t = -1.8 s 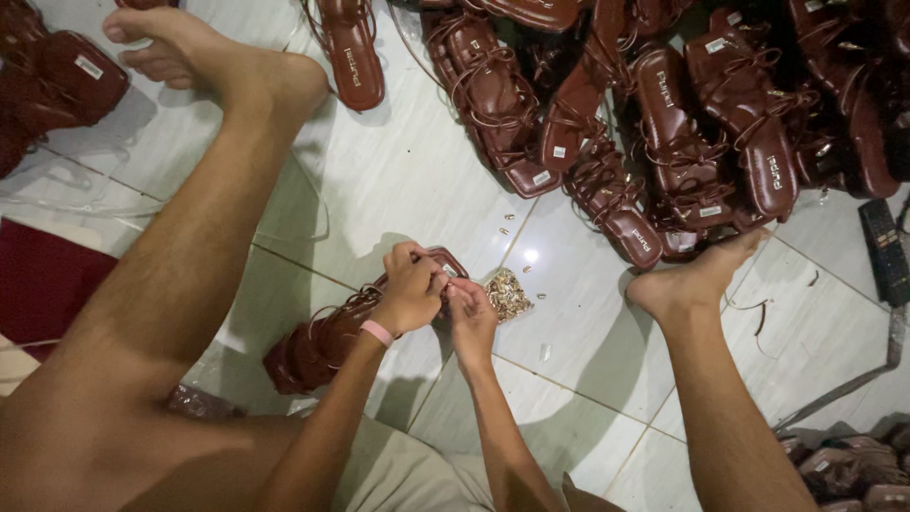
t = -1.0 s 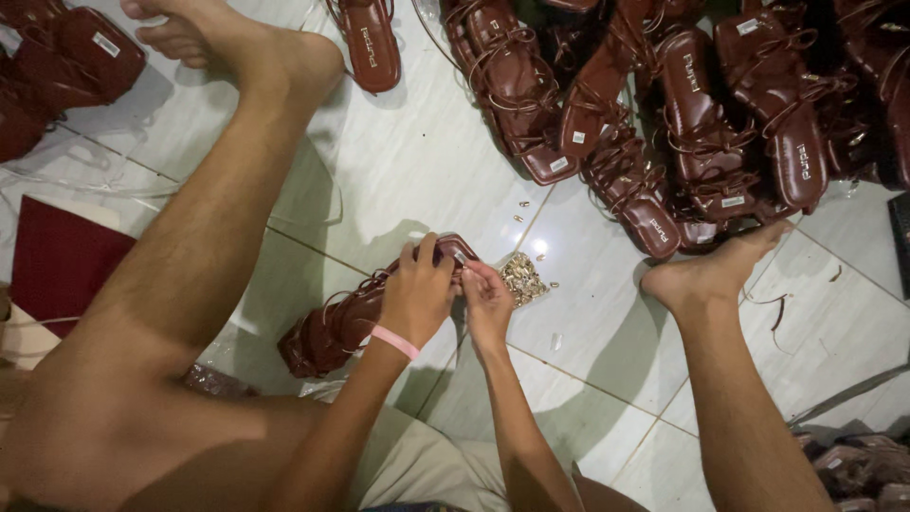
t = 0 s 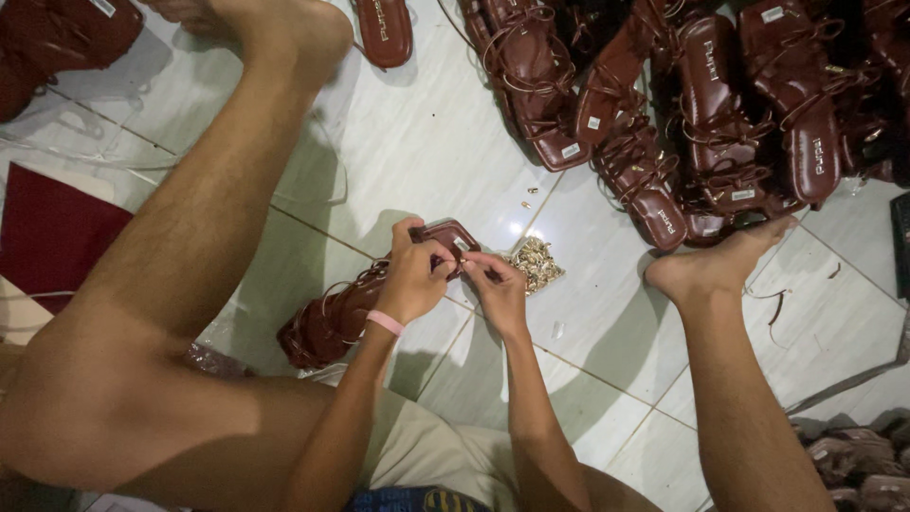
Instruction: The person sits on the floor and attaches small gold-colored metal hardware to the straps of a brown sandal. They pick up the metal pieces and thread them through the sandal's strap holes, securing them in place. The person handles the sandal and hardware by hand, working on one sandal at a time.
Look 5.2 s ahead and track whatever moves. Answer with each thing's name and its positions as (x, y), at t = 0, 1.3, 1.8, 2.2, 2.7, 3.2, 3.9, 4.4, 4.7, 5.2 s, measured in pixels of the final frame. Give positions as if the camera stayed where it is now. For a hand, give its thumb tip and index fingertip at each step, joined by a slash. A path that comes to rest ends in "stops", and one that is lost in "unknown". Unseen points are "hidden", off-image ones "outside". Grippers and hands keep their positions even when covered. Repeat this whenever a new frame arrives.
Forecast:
brown strappy sandal: (367, 302) (363, 304) (361, 305) (360, 308) (362, 308) (359, 309) (364, 307) (478, 292) (505, 360) (463, 358)
left hand: (450, 268)/(448, 260) (449, 267)/(444, 264) (448, 270)/(445, 268) (445, 271)/(443, 271) (451, 270)/(447, 266) (428, 300)/(430, 252) (432, 279)/(447, 261) (468, 290)/(471, 267) (513, 373)/(511, 359) (463, 339)/(462, 308)
right hand: (466, 265)/(466, 255) (456, 279)/(458, 265) (460, 274)/(462, 266) (459, 279)/(456, 269) (457, 276)/(458, 264) (459, 278)/(459, 264) (470, 270)/(469, 260) (530, 273)/(528, 263) (565, 326)/(557, 317) (511, 292)/(510, 285)

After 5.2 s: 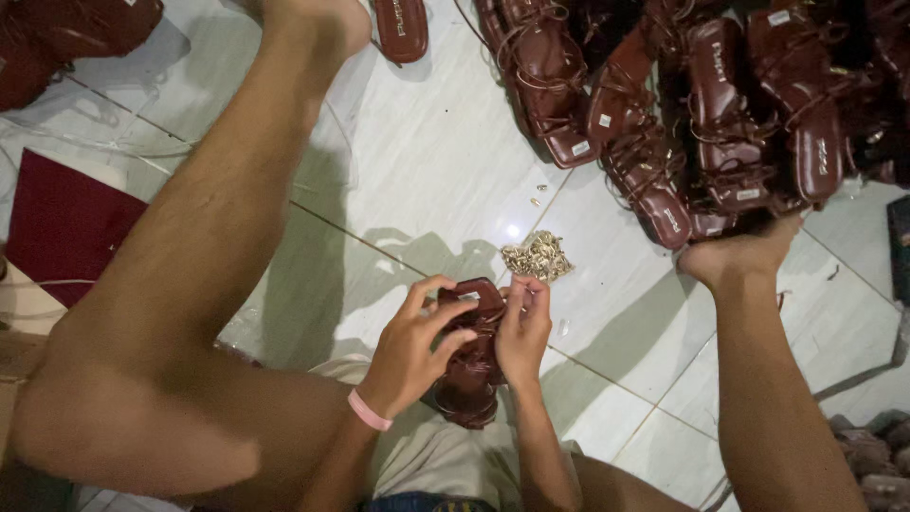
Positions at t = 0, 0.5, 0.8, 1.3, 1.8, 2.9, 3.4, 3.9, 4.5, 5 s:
left hand: (473, 335)/(473, 303) (469, 325)/(469, 305) (468, 319)/(470, 297) (468, 316)/(462, 287) (469, 317)/(471, 294) (474, 312)/(474, 300) (479, 321)/(480, 306) stops
right hand: (516, 288)/(514, 281) (503, 272)/(502, 269) (507, 273)/(504, 269) (507, 276)/(504, 273) (508, 278)/(504, 275) (497, 310)/(496, 305) (496, 319)/(490, 315) stops

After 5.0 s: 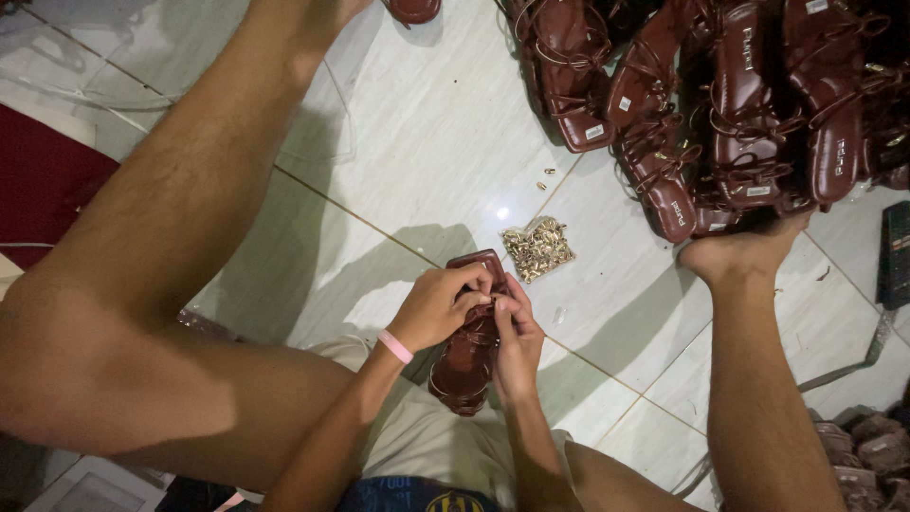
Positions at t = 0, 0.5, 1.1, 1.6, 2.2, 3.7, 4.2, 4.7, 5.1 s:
brown strappy sandal: (468, 336) (468, 334) (472, 330) (474, 328) (475, 328) (475, 302) (471, 305) stops
small gold metal piece: hidden hidden hidden hidden (499, 281) hidden hidden hidden (501, 240)
left hand: (487, 299)/(481, 285) (489, 296)/(485, 284) (491, 309)/(482, 287) (486, 301)/(486, 283) (485, 301)/(489, 281) (512, 232)/(511, 227) (513, 252)/(505, 242) (501, 250)/(495, 236) (494, 247)/(493, 242)
right hand: (503, 302)/(486, 300) (500, 295)/(496, 288) (503, 286)/(500, 280) (506, 284)/(503, 275) (505, 283)/(502, 272) (529, 235)/(529, 212) (519, 240)/(521, 220) (514, 241)/(518, 223) (508, 245)/(514, 225)

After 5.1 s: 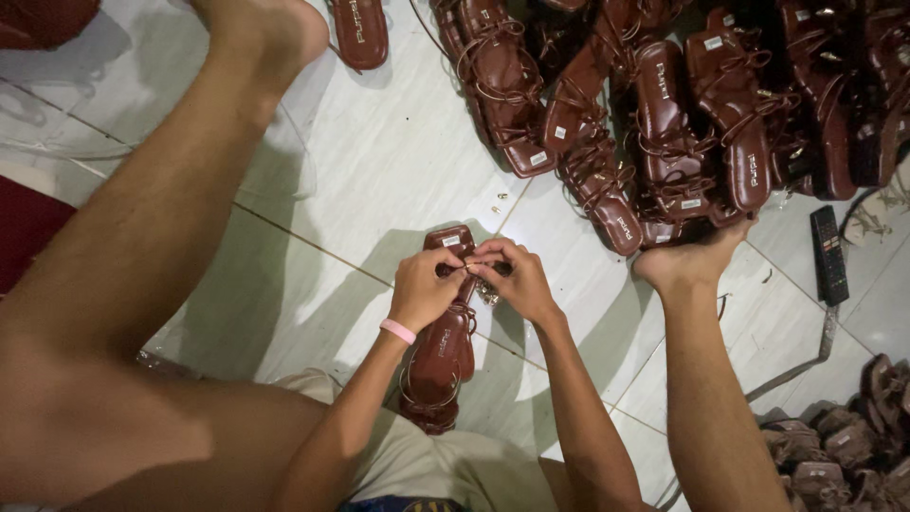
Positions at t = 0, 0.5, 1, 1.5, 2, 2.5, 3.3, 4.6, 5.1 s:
small gold metal piece: (466, 265) (472, 277) (475, 275) (478, 276) (475, 275) (475, 272) (481, 281) stops
left hand: (460, 272)/(459, 267) (465, 299)/(461, 265) (469, 293)/(465, 275) (472, 292)/(469, 278) (467, 288)/(470, 281) (466, 283)/(467, 274) (471, 293)/(471, 284) (473, 297)/(472, 286) (475, 298)/(476, 290)
right hand: (474, 269)/(478, 250) (481, 280)/(479, 269) (483, 277)/(483, 270) (484, 276)/(486, 271) (481, 270)/(482, 270) (484, 271)/(483, 272) (491, 289)/(490, 272) (489, 286)/(481, 271) (490, 290)/(487, 280)

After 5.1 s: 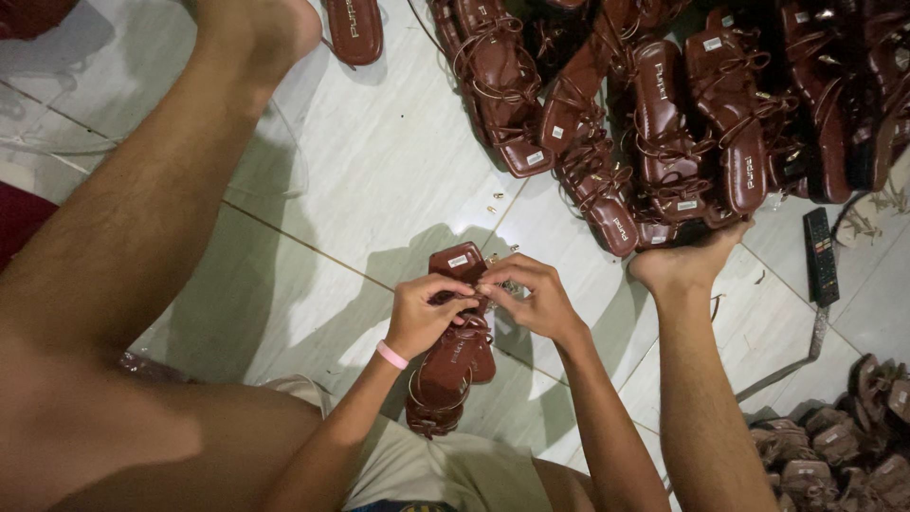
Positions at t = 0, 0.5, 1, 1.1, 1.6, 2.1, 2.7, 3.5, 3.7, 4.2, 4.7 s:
brown strappy sandal: (449, 340) (449, 341) (449, 342) (449, 341) (458, 338) (470, 342) (478, 347) (458, 339) (455, 340) (447, 338) (446, 339)
left hand: (470, 299)/(471, 292) (470, 303)/(473, 295) (472, 303)/(472, 296) (470, 302)/(471, 295) (470, 293)/(469, 281) (477, 301)/(477, 294) (481, 293)/(475, 293) (463, 290)/(460, 278) (461, 289)/(461, 280) (456, 287)/(456, 274) (454, 286)/(455, 279)
right hand: (485, 291)/(481, 282) (490, 300)/(483, 286) (497, 300)/(482, 289) (497, 299)/(482, 290) (490, 290)/(482, 273) (492, 292)/(490, 282) (804, 227)/(752, 183) (479, 287)/(473, 276) (475, 288)/(473, 277) (473, 281)/(469, 266) (473, 283)/(467, 269)

